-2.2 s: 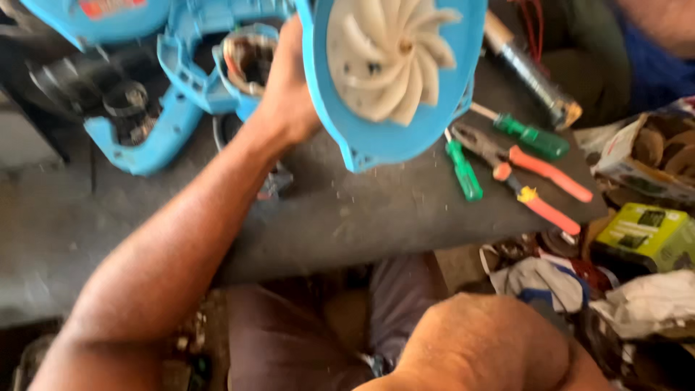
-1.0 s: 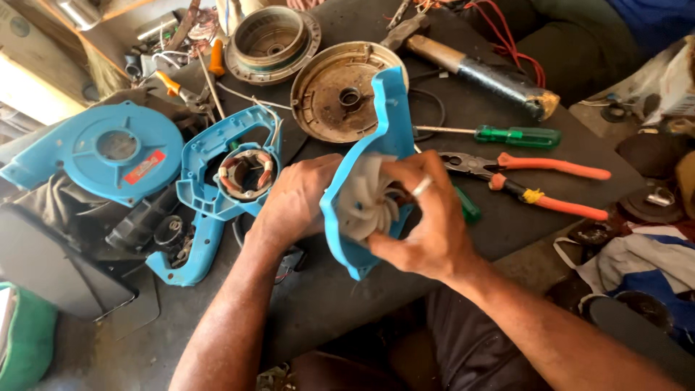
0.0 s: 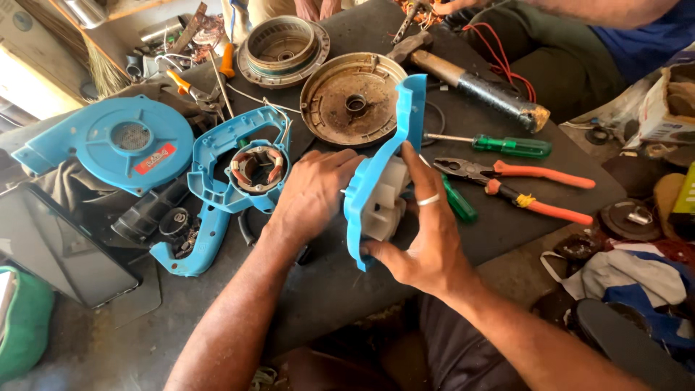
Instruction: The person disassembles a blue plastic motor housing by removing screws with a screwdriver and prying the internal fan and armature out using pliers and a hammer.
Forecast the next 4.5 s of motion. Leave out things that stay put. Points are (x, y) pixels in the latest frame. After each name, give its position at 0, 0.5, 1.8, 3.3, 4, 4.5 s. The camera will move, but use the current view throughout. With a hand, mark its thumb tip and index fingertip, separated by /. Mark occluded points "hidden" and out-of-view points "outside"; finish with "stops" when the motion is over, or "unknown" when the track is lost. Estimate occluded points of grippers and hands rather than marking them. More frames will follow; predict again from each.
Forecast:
blue plastic fan housing with armature: (378, 176) (381, 179) (370, 185) (371, 185) (366, 185) (358, 179)
white plastic fan impeller: (387, 200) (392, 207) (385, 214) (389, 214) (388, 216) (385, 206)
left hand: (355, 183)/(365, 164) (354, 206)/(354, 179) (351, 218)/(350, 180) (356, 215)/(363, 181) (347, 216)/(345, 192) (331, 216)/(347, 180)
right hand: (364, 242)/(412, 143) (375, 250)/(405, 149) (374, 243)/(396, 163) (373, 259)/(393, 157) (374, 263)/(387, 158) (374, 256)/(388, 150)

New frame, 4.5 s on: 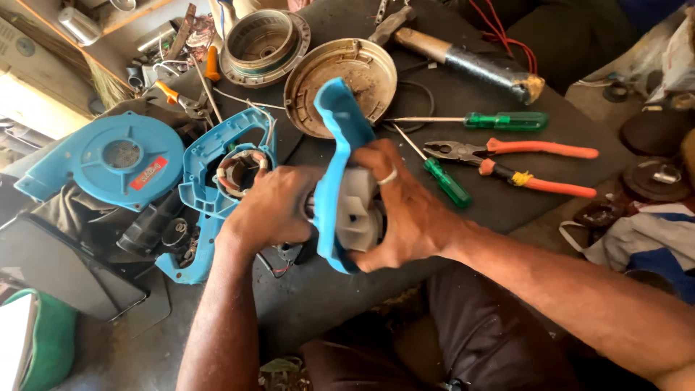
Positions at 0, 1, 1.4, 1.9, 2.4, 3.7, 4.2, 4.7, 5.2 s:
blue plastic fan housing with armature: (336, 182) (350, 182) (351, 178) (328, 179) outside (356, 145) (306, 136) (295, 124) (289, 130)
white plastic fan impeller: (357, 210) (380, 206) (382, 198) (403, 125) (237, 186) (141, 232) stops
left hand: (312, 223)/(326, 184) (334, 220)/(324, 197) (328, 212)/(332, 190) (332, 216)/(320, 193) outside (363, 178)/(355, 162) (343, 167)/(338, 152) (307, 164)/(298, 144) (300, 156)/(288, 143)
right hand: (354, 260)/(349, 156) (376, 254)/(374, 151) (374, 252)/(363, 152) (383, 195)/(400, 76) (248, 238)/(197, 161) (277, 11)/(262, 6) (290, 79)/(259, 65) (313, 57)/(287, 49) (304, 67)/(277, 58)

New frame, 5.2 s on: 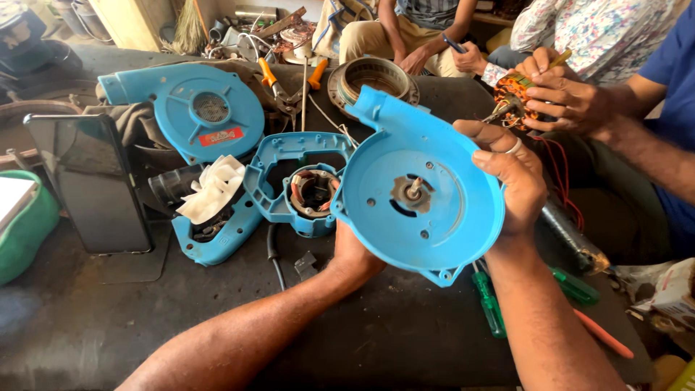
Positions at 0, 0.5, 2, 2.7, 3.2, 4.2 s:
blue plastic fan housing with armature: (417, 190) (436, 188) (494, 174) (492, 177) (494, 171) (531, 203)
left hand: (403, 215)/(395, 195) (412, 227)/(416, 205) (442, 225)/(422, 175) (431, 222)/(439, 187) (438, 223)/(406, 148) (424, 216)/(427, 181)
right hand: (491, 157)/(463, 130) (498, 150)/(468, 133) (456, 140)/(433, 134) (456, 142)/(436, 140) (460, 138)/(440, 141) (515, 130)/(487, 136)

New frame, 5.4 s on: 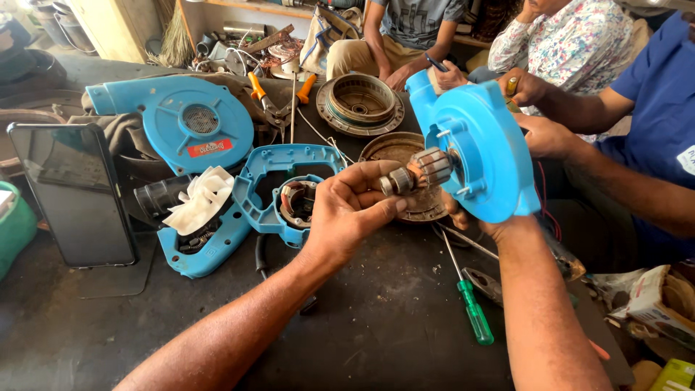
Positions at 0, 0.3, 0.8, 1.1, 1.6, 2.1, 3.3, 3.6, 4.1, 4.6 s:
blue plastic fan housing with armature: (478, 150) (466, 137) (455, 134) (418, 178) (425, 215) (424, 240) (389, 177) (420, 225) (423, 253) (457, 250)
left hand: (397, 204)/(397, 167) (390, 196)/(388, 162) (390, 199)/(385, 168) (406, 222)/(391, 177) (409, 242)/(408, 213) (413, 265)/(408, 242) (382, 212)/(374, 174) (370, 247)/(405, 183) (369, 306)/(414, 216) (431, 296)/(440, 223)
right hand: (455, 163)/(450, 181) (460, 163)/(451, 183) (466, 152)/(449, 161) (459, 156)/(439, 139) (446, 152)/(432, 168) (438, 163)/(423, 172) (476, 151)/(453, 161) (536, 137)/(515, 139) (575, 137)/(550, 142) (465, 164)/(454, 155)

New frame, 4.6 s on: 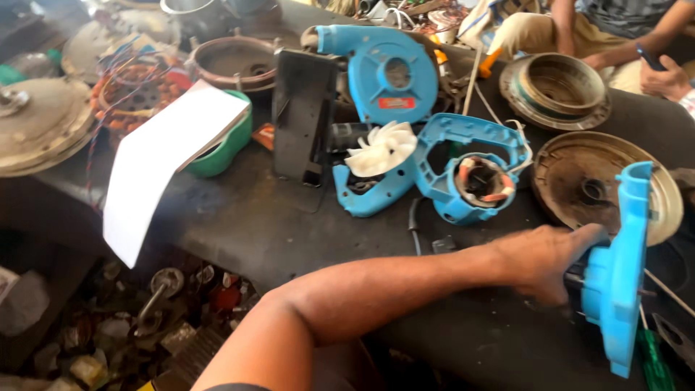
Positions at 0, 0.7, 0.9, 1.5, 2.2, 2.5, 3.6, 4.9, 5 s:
blue plastic fan housing with armature: (619, 272) (633, 257) (640, 259) (642, 254) (648, 237) (636, 229) (571, 251) (565, 240) (576, 254)
left hand: (567, 308)/(603, 237) (571, 297)/(602, 238) (572, 297)/(609, 234) (579, 287)/(612, 228) (572, 278)/(597, 223) (570, 282)/(598, 224) (512, 254)/(541, 223) (508, 261)/(541, 219) (507, 269)/(542, 223)
right hand: (681, 178)/(663, 165) (354, 200)/(368, 176) (350, 199)/(365, 175) (365, 188)/(362, 168) (368, 168)/(359, 148) (365, 168)/(356, 151) (612, 351)/(616, 324) (618, 304)/(627, 298) (642, 299)/(653, 289)

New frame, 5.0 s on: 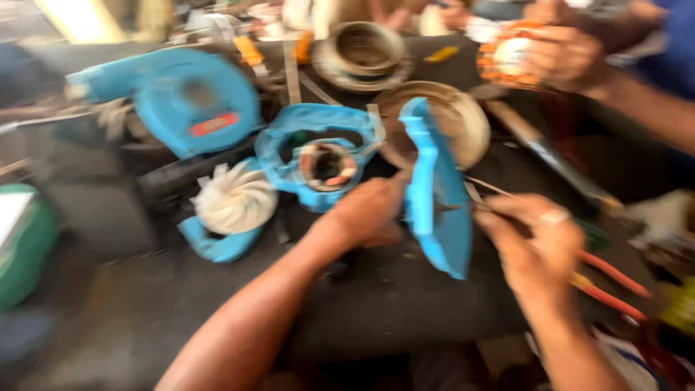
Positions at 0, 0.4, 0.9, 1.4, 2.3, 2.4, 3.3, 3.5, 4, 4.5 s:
right hand: (487, 216)/(491, 205) (462, 213)/(463, 199) (461, 210)/(461, 201) (462, 208)/(462, 198) (455, 210)/(459, 199) (456, 210)/(458, 198) (451, 217)/(457, 205) (451, 210)/(453, 203) (452, 211)/(450, 203) (449, 218)/(454, 208)

